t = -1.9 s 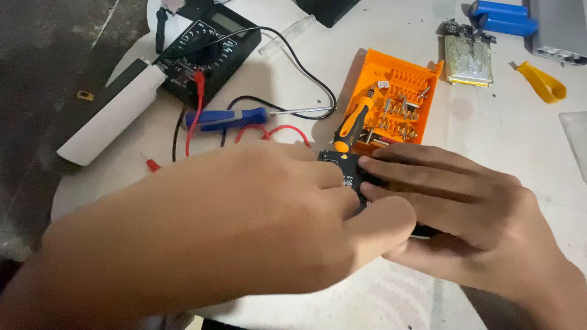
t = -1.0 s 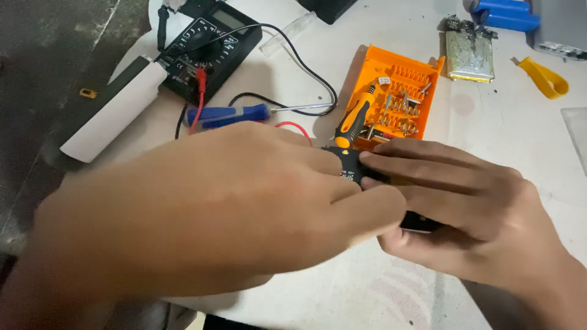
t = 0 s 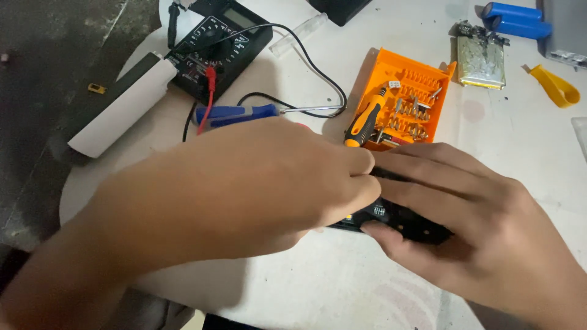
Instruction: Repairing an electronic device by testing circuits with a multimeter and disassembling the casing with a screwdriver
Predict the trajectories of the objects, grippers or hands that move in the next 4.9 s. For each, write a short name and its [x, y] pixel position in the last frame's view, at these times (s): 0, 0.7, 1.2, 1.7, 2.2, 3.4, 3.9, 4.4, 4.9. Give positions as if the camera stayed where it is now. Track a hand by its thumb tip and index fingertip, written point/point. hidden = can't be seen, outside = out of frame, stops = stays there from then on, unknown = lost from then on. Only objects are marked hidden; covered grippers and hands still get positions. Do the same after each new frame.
black power bank with exposed circuit board: [394, 207] [400, 195] [401, 195] [402, 195] stops
left hand: [302, 201]/[324, 213] [317, 228]/[329, 208] [310, 207]/[297, 216] [298, 183]/[282, 199] [317, 202]/[335, 196] [325, 232]/[354, 159] [322, 226]/[344, 182] [299, 195]/[299, 205] [309, 188]/[308, 201]
right hand: [370, 229]/[370, 182] [362, 231]/[362, 198] [363, 230]/[360, 193] [362, 232]/[363, 195] [363, 225]/[365, 188] stops

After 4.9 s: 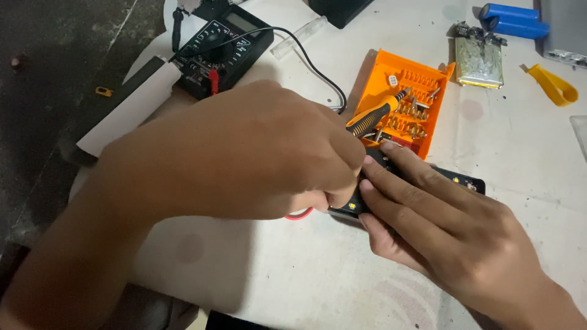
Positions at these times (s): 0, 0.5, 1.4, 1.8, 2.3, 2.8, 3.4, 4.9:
left hand: [310, 187]/[309, 200] [305, 183]/[298, 198] [307, 193]/[330, 207] [306, 186]/[338, 204] [297, 178]/[312, 200] [312, 189]/[323, 192] [313, 192]/[312, 197] [308, 191]/[316, 202]

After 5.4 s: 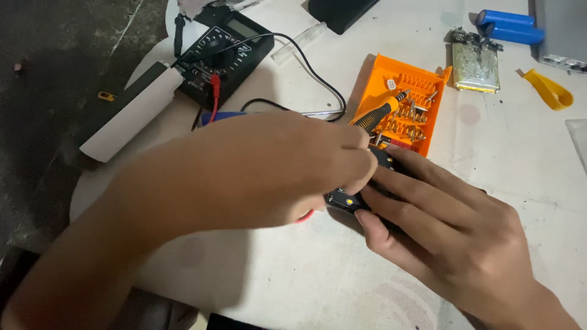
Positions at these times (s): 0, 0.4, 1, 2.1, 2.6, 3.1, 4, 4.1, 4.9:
blue and grey screwdriver: [234, 115] [257, 115] [290, 115] [320, 16] [390, 41] [405, 68] [411, 77] [403, 67] [350, 10]
black power bank with exposed circuit board: [402, 192] [400, 199] [403, 199] [407, 206] [406, 205] [404, 203] [404, 202] [405, 204] [400, 209]
left hand: [311, 199]/[333, 191] [328, 110]/[342, 98] [276, 122]/[288, 106] [357, 51]/[372, 102] [404, 104]/[359, 162] [417, 125]/[349, 158] [422, 135]/[346, 159] [419, 123]/[351, 158] [383, 35]/[336, 112]
right hand: [361, 216]/[370, 196] [359, 219]/[367, 200] [361, 222]/[368, 203] [364, 231]/[370, 210] [363, 229]/[370, 207] [365, 228]/[370, 205] [366, 227]/[374, 203] [365, 228]/[370, 205] [382, 232]/[384, 190]

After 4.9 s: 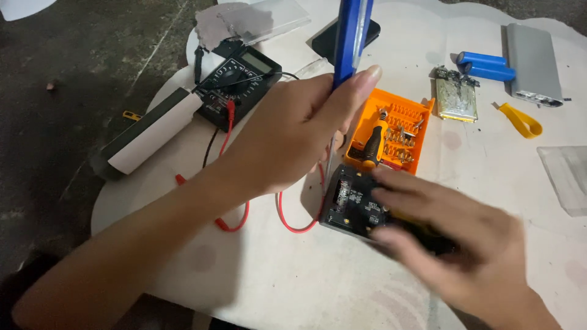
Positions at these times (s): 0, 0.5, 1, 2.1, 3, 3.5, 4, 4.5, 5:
blue and grey screwdriver: [345, 66] [345, 68] [358, 86] [368, 92] [362, 91] [380, 103] [385, 107] [387, 109] [395, 118]
left hand: [370, 78]/[334, 134] [370, 82]/[351, 135] [386, 114]/[389, 105] [390, 113]/[390, 127] [388, 106]/[385, 121] [402, 129]/[406, 138] [407, 134]/[405, 143] [408, 137]/[409, 142] [411, 148]/[415, 140]
right hand: [372, 235]/[374, 199] [485, 150]/[456, 161] [480, 149]/[449, 163] [366, 234]/[372, 185] [357, 234]/[366, 188] [359, 234]/[369, 194] [360, 234]/[367, 193] [361, 234]/[368, 196] [359, 235]/[371, 199]

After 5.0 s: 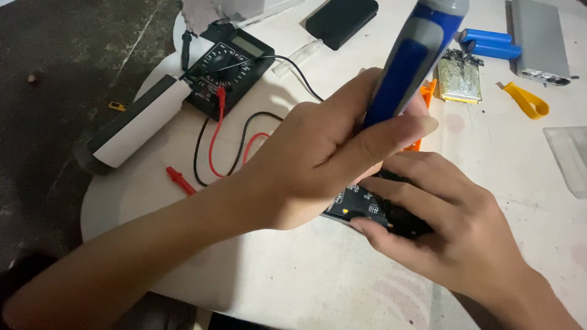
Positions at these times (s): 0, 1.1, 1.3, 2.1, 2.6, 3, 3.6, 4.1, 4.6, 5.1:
blue and grey screwdriver: [393, 94] [405, 107] [396, 112] [411, 142] [408, 137] [398, 125] [398, 130] [372, 170] [369, 184] [360, 185]
black power bank with exposed circuit board: [385, 207] [390, 210] [390, 212] [393, 217] stops
left hand: [412, 126]/[416, 120] [420, 148]/[404, 133] [423, 150]/[411, 149] [423, 196]/[422, 190] [421, 171]/[514, 33] [453, 184]/[510, 49] [457, 187]/[517, 64] [434, 187]/[503, 83] [451, 197]/[519, 120] [439, 177]/[512, 122]
right hand: [358, 224]/[369, 186] [361, 224]/[370, 183] [360, 223]/[369, 184] [362, 224]/[382, 188] [359, 227]/[374, 189] [358, 224]/[367, 186] stops

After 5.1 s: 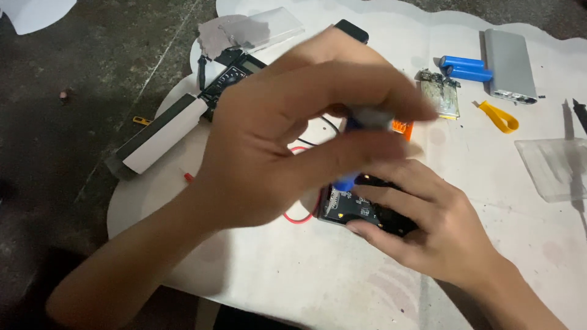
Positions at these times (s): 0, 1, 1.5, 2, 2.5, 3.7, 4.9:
blue and grey screwdriver: [348, 177] [349, 188] [346, 232] [363, 162] [347, 128] [356, 112] [368, 120]
black power bank with exposed circuit board: [380, 211] [380, 213] [375, 246] [376, 203] stops
left hand: [398, 169]/[442, 133] [399, 183]/[448, 178] [393, 192]/[404, 194] [382, 129]/[399, 76] [352, 161]/[389, 33] [371, 120]/[391, 23] [377, 133]/[419, 52]
right hand: [353, 226]/[359, 191] [355, 224]/[355, 188] [360, 217]/[383, 225] [378, 127]/[376, 103] [350, 102]/[354, 86] [319, 177]/[322, 172] [321, 177]/[346, 191]

